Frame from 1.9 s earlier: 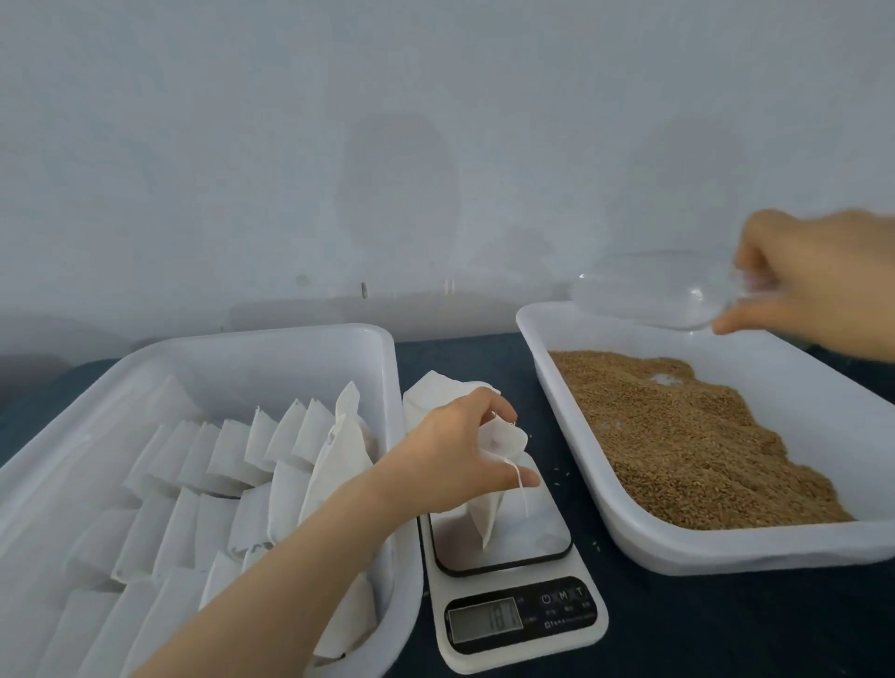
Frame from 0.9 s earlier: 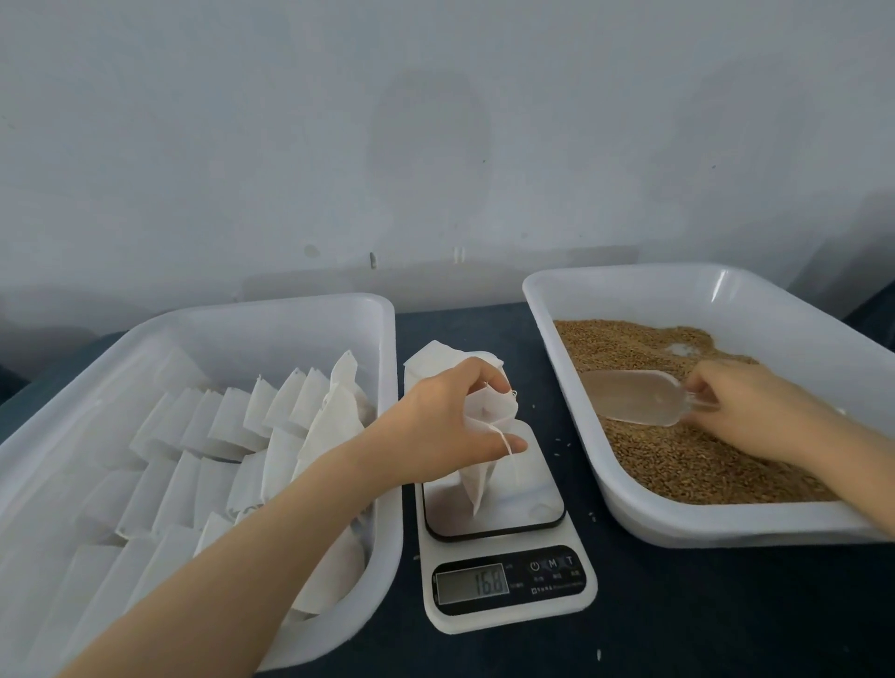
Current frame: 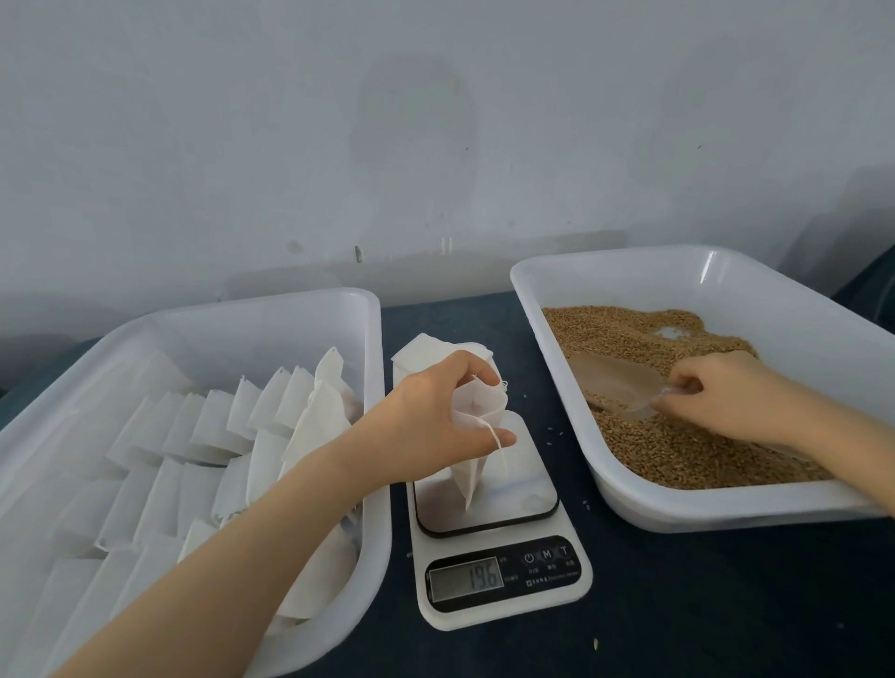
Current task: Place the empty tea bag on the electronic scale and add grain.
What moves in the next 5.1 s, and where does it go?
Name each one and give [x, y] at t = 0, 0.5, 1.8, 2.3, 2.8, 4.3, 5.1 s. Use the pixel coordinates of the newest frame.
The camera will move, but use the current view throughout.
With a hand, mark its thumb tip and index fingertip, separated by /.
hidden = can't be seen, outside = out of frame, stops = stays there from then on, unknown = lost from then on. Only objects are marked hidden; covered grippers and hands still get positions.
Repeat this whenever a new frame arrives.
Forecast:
clear plastic scoop: [633, 387] [635, 386] [587, 347] [559, 349] [554, 347] [665, 385] [665, 385]
white drawstring tea bag: [473, 445] [473, 444] [474, 440] [470, 453] [473, 449] [471, 444] [492, 426]
left hand: [518, 428]/[500, 379] [518, 428]/[500, 381] [516, 431]/[494, 357] [519, 427]/[497, 347] [517, 422]/[497, 345] [510, 436]/[498, 349] [492, 404]/[491, 393]
right hand: [646, 402]/[665, 409] [651, 411]/[665, 403] [624, 364]/[618, 323] [585, 339]/[566, 296] [574, 340]/[551, 301] [472, 427]/[465, 421] [503, 384]/[493, 395]

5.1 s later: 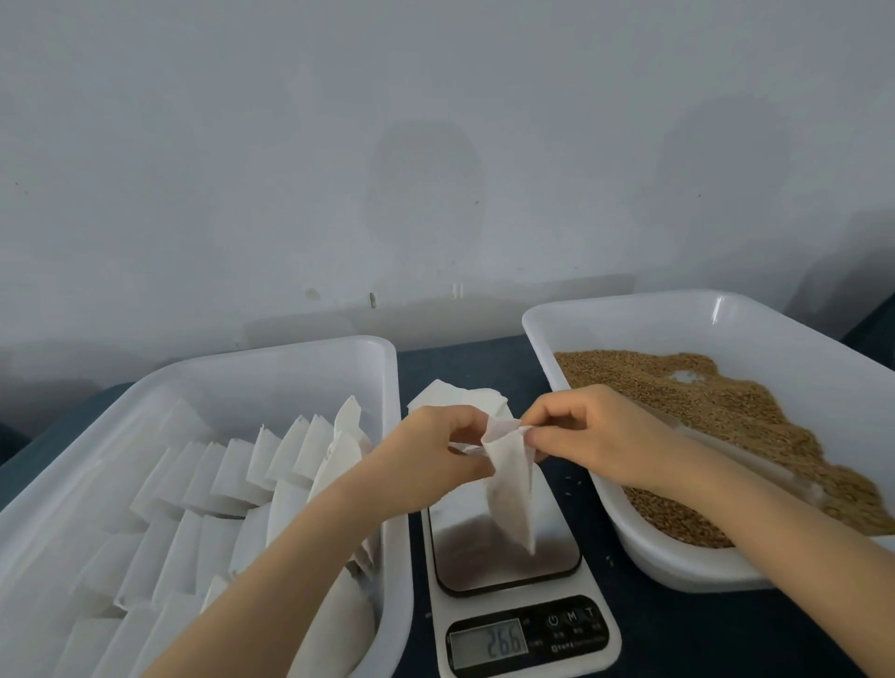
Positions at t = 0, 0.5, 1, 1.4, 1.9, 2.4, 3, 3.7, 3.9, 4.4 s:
white drawstring tea bag: [510, 478] [499, 450] [502, 447] [499, 471] [503, 483] stops
left hand: [509, 455]/[508, 444] [474, 418]/[460, 435] [501, 442]/[485, 432] [504, 452]/[492, 465] [516, 458]/[510, 460] stops
right hand: [520, 435]/[510, 447] [506, 454]/[491, 391] [515, 427]/[522, 438] [506, 463]/[519, 459] [503, 464]/[538, 472] [502, 453]/[520, 461] stops

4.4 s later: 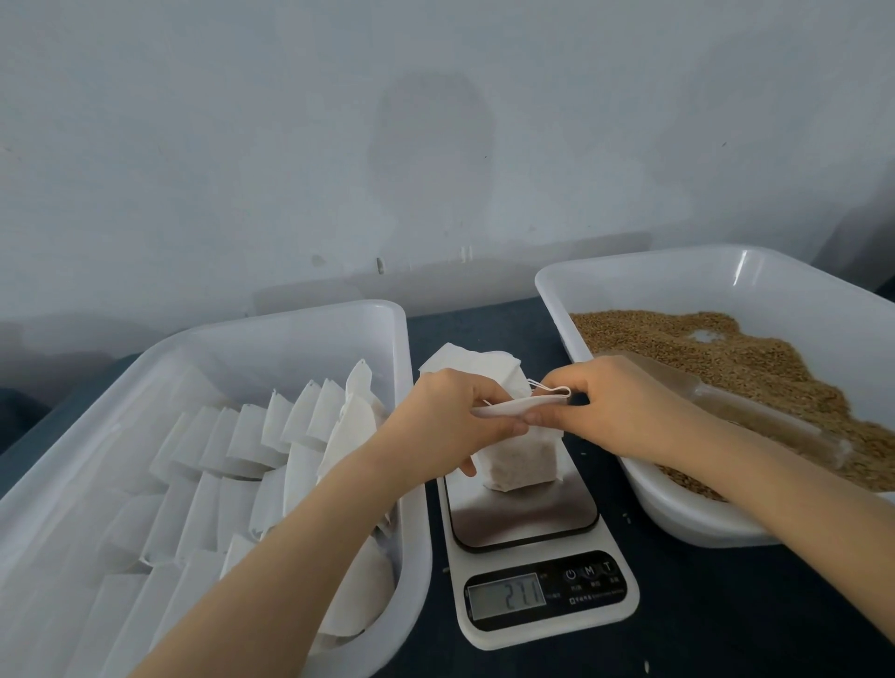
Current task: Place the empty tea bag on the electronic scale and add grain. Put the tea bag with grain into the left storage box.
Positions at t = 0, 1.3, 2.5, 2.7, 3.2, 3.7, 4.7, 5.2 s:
white drawstring tea bag: [519, 446] [515, 422] [225, 312] [215, 355] [221, 378] stops
white drawstring tea bag: hidden hidden hidden hidden hidden [496, 371] [467, 307] [549, 394]
left hand: [534, 419]/[526, 417] [509, 384]/[514, 402] [215, 320]/[209, 336] [193, 364]/[195, 383] [221, 340]/[212, 323] [483, 397]/[485, 369] [445, 299]/[451, 306] [517, 354]/[539, 380]
right hand: [517, 414]/[538, 420] [524, 372]/[531, 391] [531, 361]/[518, 368] [530, 360]/[520, 367] [542, 348]/[531, 356] [545, 362]/[537, 374] [541, 334]/[531, 329] [541, 341]/[531, 355]

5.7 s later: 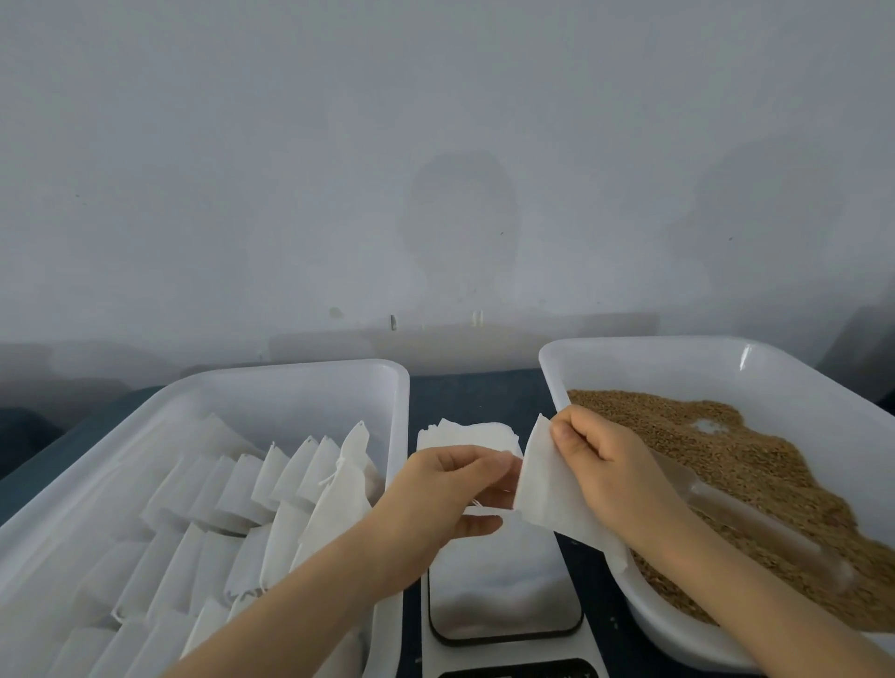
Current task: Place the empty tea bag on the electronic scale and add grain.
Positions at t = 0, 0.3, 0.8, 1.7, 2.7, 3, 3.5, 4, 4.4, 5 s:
clear plastic scoop: [692, 488] [692, 488] [692, 488] [692, 488] [692, 488] [692, 488] [692, 488] [692, 488] [663, 480] [671, 464]
white drawstring tea bag: [559, 492] [560, 498] [528, 464] [502, 465] [515, 417] [513, 414] [508, 478] [499, 480] [506, 504] [510, 512]
left hand: [512, 451]/[537, 473] [527, 470]/[541, 486] [510, 453]/[520, 465] [501, 453]/[511, 468] [458, 422]/[456, 421] [435, 409]/[449, 417] [529, 514]/[511, 442] [523, 496]/[501, 439] [537, 506]/[515, 457] [537, 517]/[519, 461]
right hand: [549, 420]/[561, 461] [548, 430]/[553, 462] [521, 450]/[515, 446] [518, 463]/[502, 444] [531, 425]/[517, 423] [546, 426]/[528, 427] [510, 480]/[504, 498] [621, 405]/[607, 402] [669, 459]/[715, 495] [661, 473]/[701, 486]

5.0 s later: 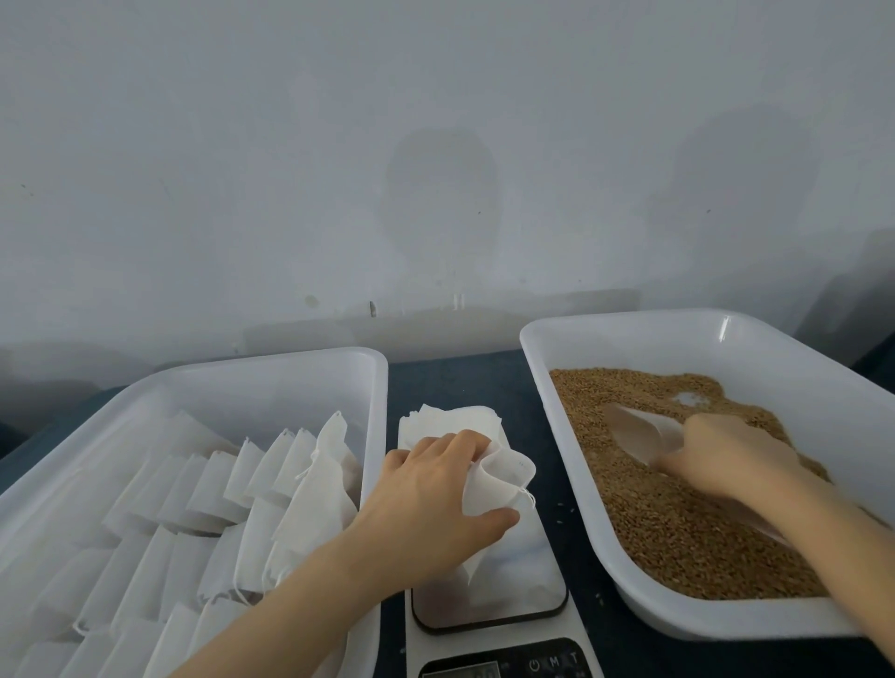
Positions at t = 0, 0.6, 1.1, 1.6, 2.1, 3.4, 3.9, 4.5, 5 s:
clear plastic scoop: [653, 439] [629, 457] [625, 445] [621, 429] [628, 395] [550, 429] [542, 444] [449, 471] [395, 478]
white drawstring tea bag: [491, 496] [492, 501] [492, 500] [491, 500] [488, 494] [461, 456] [471, 469] [481, 494] [484, 495]
left hand: [519, 499]/[499, 444] [521, 506]/[501, 452] [519, 506]/[500, 452] [520, 506]/[500, 450] [516, 498]/[498, 442] [495, 462]/[467, 414] [513, 483]/[477, 427] [542, 495]/[497, 430] [516, 491]/[483, 442]
right hand: [643, 448]/[683, 459] [608, 478]/[656, 491] [617, 451]/[651, 475] [612, 464]/[645, 463] [638, 409]/[661, 399] [606, 425]/[585, 395] [600, 429]/[575, 405] [571, 412]/[576, 380] [605, 405]/[596, 398]

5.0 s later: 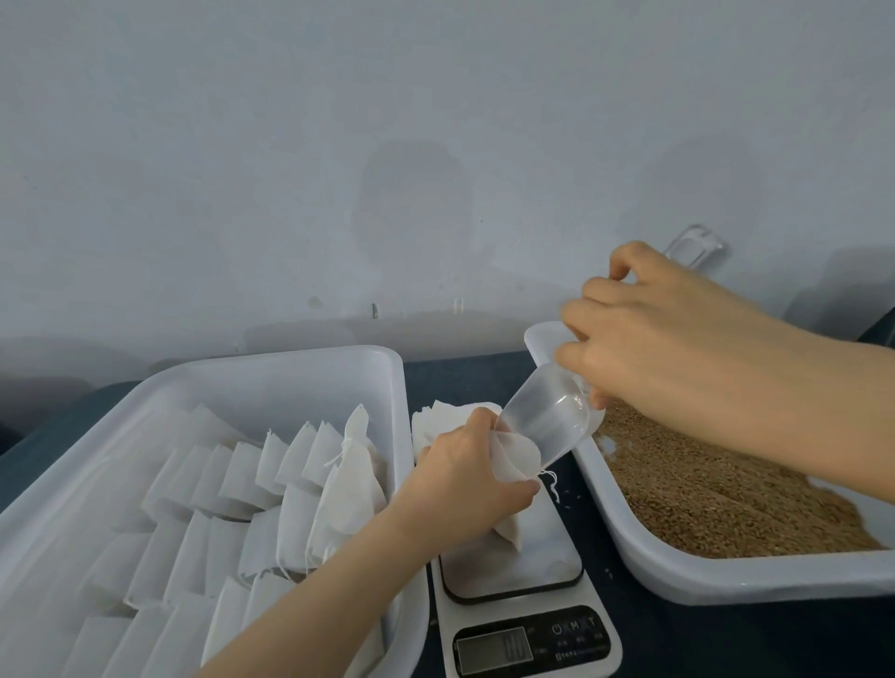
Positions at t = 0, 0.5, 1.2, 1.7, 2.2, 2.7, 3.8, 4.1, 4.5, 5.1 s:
clear plastic scoop: [557, 408] [643, 390] [640, 441] [636, 452] [644, 452] [635, 451] [636, 450] [633, 425] [631, 388] [593, 421]
right hand: [624, 394]/[619, 386] [661, 410]/[695, 399] [660, 450]/[680, 425] [649, 467]/[672, 459] [658, 457]/[676, 444] [640, 458]/[668, 461] [642, 459]/[673, 456] [650, 435]/[677, 446] [662, 394]/[666, 384] [629, 404]/[607, 378]

